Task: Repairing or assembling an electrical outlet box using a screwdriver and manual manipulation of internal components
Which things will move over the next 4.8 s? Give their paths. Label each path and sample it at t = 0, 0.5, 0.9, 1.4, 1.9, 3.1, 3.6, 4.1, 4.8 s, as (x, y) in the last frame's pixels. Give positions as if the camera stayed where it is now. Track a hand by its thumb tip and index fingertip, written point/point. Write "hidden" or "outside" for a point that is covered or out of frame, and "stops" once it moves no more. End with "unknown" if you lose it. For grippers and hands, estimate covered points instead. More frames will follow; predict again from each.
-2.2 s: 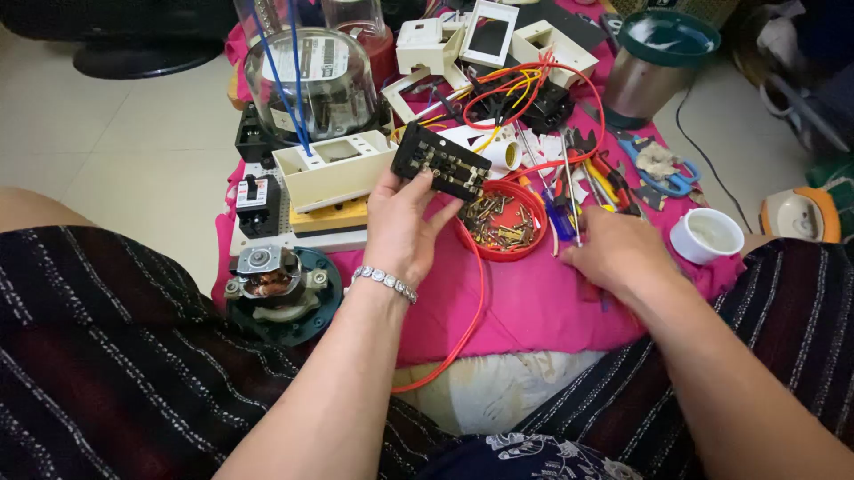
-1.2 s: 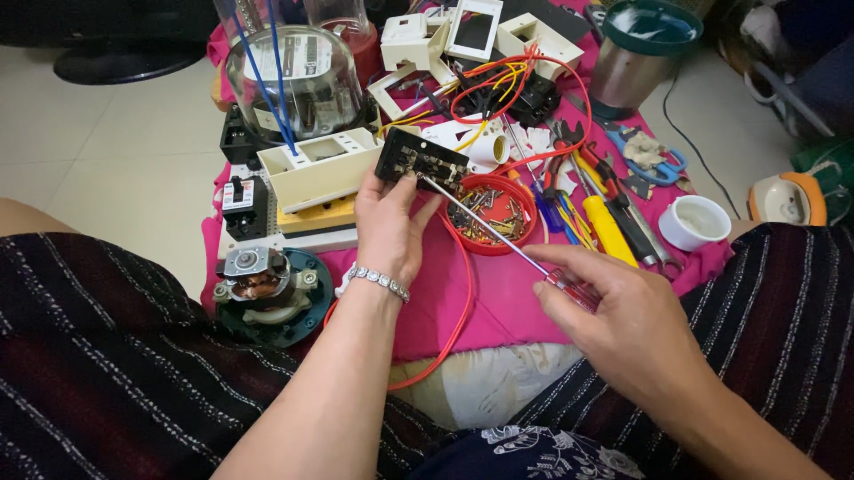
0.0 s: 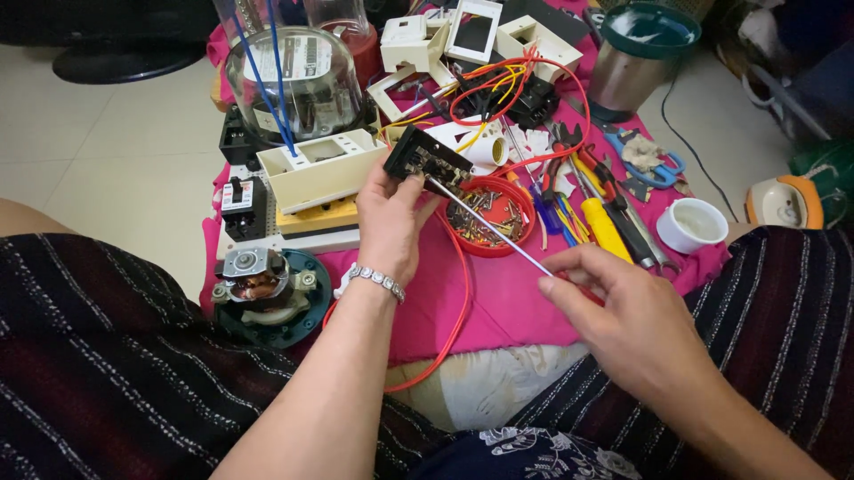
long red-handled screwdriver: (527, 256) (522, 258) (524, 267) (526, 266) (530, 266) (526, 257) (531, 270) (525, 271) (577, 193)
red power cord with white plug: (456, 336) (456, 336) (456, 336) (456, 336) (456, 336) (456, 336) (456, 336) (456, 336) (477, 338)
right hand: (552, 289)/(550, 283) (544, 289)/(535, 279) (558, 266)/(537, 286) (565, 270)/(520, 273) (559, 276)/(531, 280) (546, 289)/(532, 267) (572, 267)/(515, 266) (544, 289)/(512, 267) (604, 211)/(561, 217)

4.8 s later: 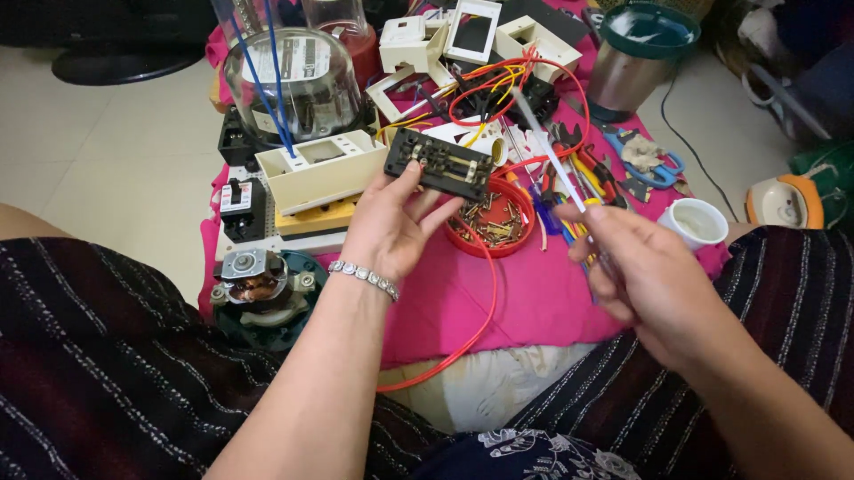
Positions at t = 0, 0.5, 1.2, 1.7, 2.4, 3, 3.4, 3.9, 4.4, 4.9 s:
black fuse switch base: (439, 164) (447, 162) (452, 165) (460, 197) (457, 184) (444, 156) (461, 157) (461, 187) (451, 194) (450, 196)
long red-handled screwdriver: (572, 195) (575, 227) (562, 300) stops
red power cord with white plug: (474, 340) (478, 346) (481, 350) (502, 357) (487, 346) (465, 349) (516, 346) (529, 353) stops
left hand: (412, 168)/(416, 159) (418, 160)/(418, 158) (409, 143)/(431, 151) (432, 166)/(455, 179) (466, 183)/(454, 174) (434, 155)/(426, 138) (458, 167)/(470, 120) (432, 180)/(448, 181) (456, 194)/(442, 179) (448, 181)/(437, 177)
right hand: (599, 212)/(557, 218) (575, 250)/(581, 225) (513, 183)/(510, 175) (462, 207)/(460, 196) (519, 158)/(518, 151) (508, 168)/(492, 150) (492, 207)/(483, 190) (516, 187)/(518, 196) (478, 198)/(486, 172) (498, 190)/(489, 176)

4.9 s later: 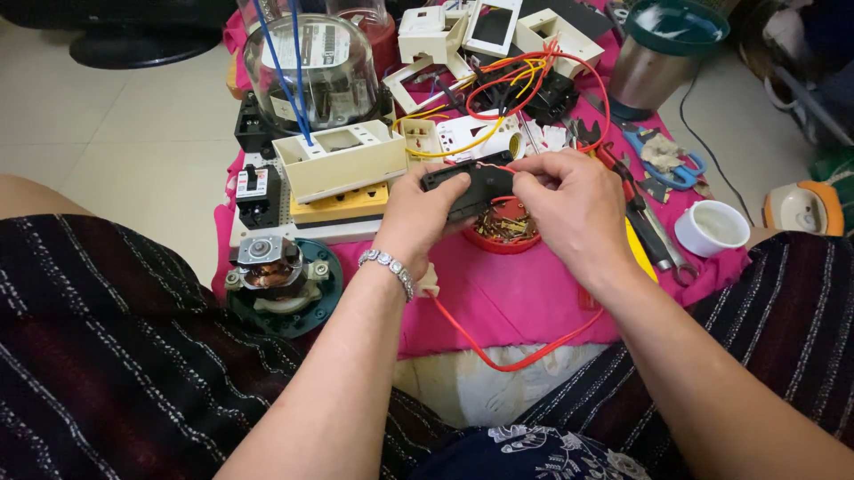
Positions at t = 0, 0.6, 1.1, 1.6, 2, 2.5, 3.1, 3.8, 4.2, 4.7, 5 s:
black fuse switch base: (472, 188) (476, 179) (482, 180) (484, 174) (488, 159) (475, 132) (478, 141) (519, 168) (582, 108) (626, 85) (634, 77)
red power cord with white plug: (550, 348) (552, 347) (554, 348) (554, 348) (552, 348) (525, 355) (513, 351) (517, 357) (528, 331) stops
left hand: (471, 173)/(459, 168) (471, 175)/(460, 166) (475, 182)/(468, 166) (481, 180)/(479, 161) (483, 173)/(485, 151) (460, 149)/(471, 123) (471, 163)/(482, 138) (532, 195)/(527, 118) (538, 243)/(531, 238) (558, 279)/(554, 259) (568, 313)/(563, 322)
right hand: (523, 183)/(514, 169) (523, 184)/(514, 173) (526, 184)/(518, 173) (522, 176)/(514, 168) (503, 178)/(531, 139) (483, 184)/(482, 175) (507, 153)/(510, 152) (564, 143)/(539, 154) (634, 124)/(606, 123) (658, 118)/(633, 111) (658, 113)/(629, 107)

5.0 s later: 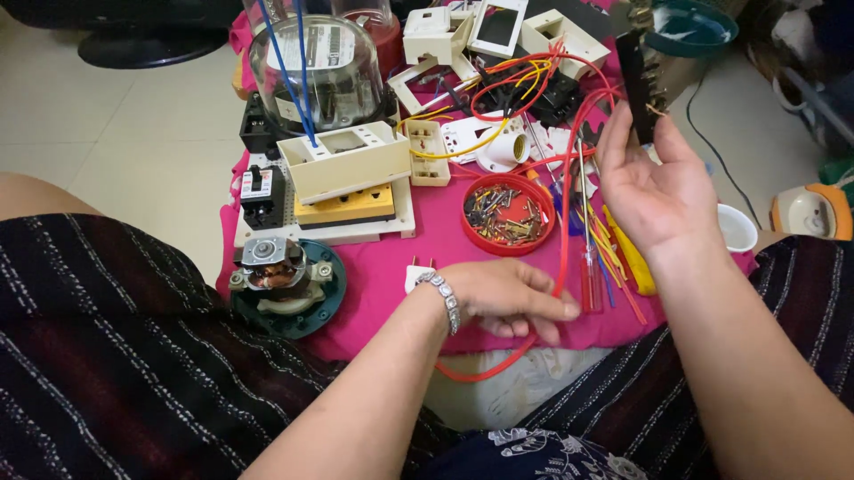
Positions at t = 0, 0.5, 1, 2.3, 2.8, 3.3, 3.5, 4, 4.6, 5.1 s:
black fuse switch base: (639, 77) (583, 122) (500, 155) (468, 148) (477, 159) (476, 147) (467, 153) (474, 154) (474, 147) (465, 153)
red power cord with white plug: (534, 336) (410, 220) (301, 338) (303, 347) stops
left hand: (570, 314)/(566, 323) (398, 243)/(387, 243) (493, 186)/(481, 169) (487, 153)/(484, 179) (494, 166)/(493, 192) (501, 160)/(482, 179) (485, 160)/(474, 179) (496, 168)/(487, 182) (495, 159)/(478, 179) (484, 160)/(475, 179)
right hand: (663, 114)/(633, 108) (632, 138)/(605, 142) (556, 149)/(540, 153) (545, 158)/(545, 138) (533, 174)/(534, 151) (535, 169)/(540, 173) (515, 176)/(521, 167) (527, 178)/(527, 179) (526, 172)/(534, 179) (525, 175)/(524, 161)

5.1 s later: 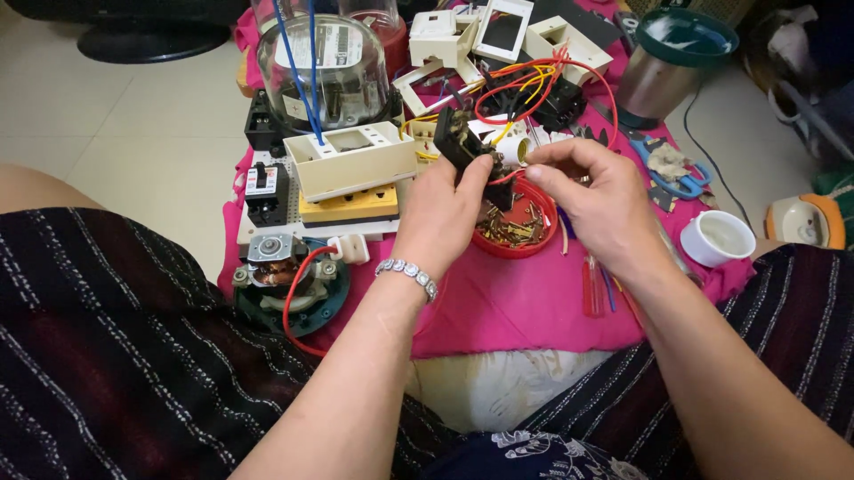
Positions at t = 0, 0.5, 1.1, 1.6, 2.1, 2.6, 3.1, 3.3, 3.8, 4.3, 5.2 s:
black fuse switch base: (470, 153) (480, 163) (484, 162) (485, 158) (488, 154) (491, 154) (484, 150) (481, 153) (473, 155) (465, 152) (450, 140)
left hand: (489, 160)/(479, 179) (496, 170)/(493, 195) (502, 166)/(501, 190) (507, 185)/(495, 197) (510, 183)/(501, 195) (509, 183)/(501, 193) (503, 178)/(494, 182) (496, 178)/(491, 181) (493, 174)/(488, 182) (489, 168)/(482, 175) (458, 134)/(455, 139)
right hand: (530, 175)/(529, 162) (530, 176)/(530, 174) (536, 181)/(540, 176) (534, 178)/(533, 176) (540, 164)/(534, 162) (533, 171)/(530, 172) (527, 169)/(528, 165) (514, 170)/(518, 168) (517, 175)/(520, 174) (511, 173)/(515, 170) (533, 147)/(532, 150)

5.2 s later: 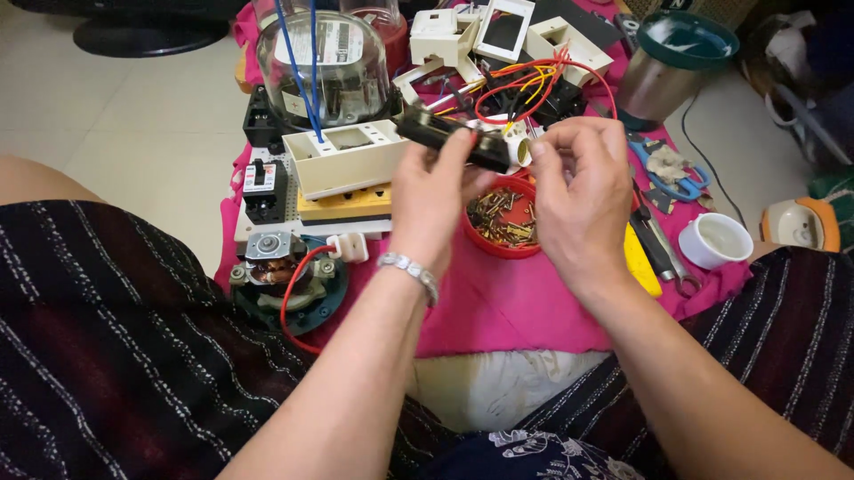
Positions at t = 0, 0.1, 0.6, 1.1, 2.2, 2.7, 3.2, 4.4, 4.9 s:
black fuse switch base: (454, 137) (457, 132) (483, 148) (498, 130) (508, 127) (497, 135) (503, 123) (488, 146) (485, 141)
red power cord with white plug: (299, 343) (301, 343) (434, 321) (436, 300) (434, 315) stops
left hand: (462, 131)/(458, 136) (463, 126)/(459, 135) (484, 138)/(486, 150) (479, 131)/(464, 134) (506, 162)/(492, 138) (489, 149)/(483, 144) (502, 148)/(496, 125) (479, 164)/(470, 164) (474, 156)/(469, 157)
right hand: (537, 145)/(536, 148) (541, 139)/(540, 145) (549, 134)/(515, 148) (551, 147)/(527, 151) (541, 157)/(534, 131) (535, 161)/(529, 141) (545, 147)/(538, 130) (513, 170)/(521, 153) (509, 164)/(515, 148)

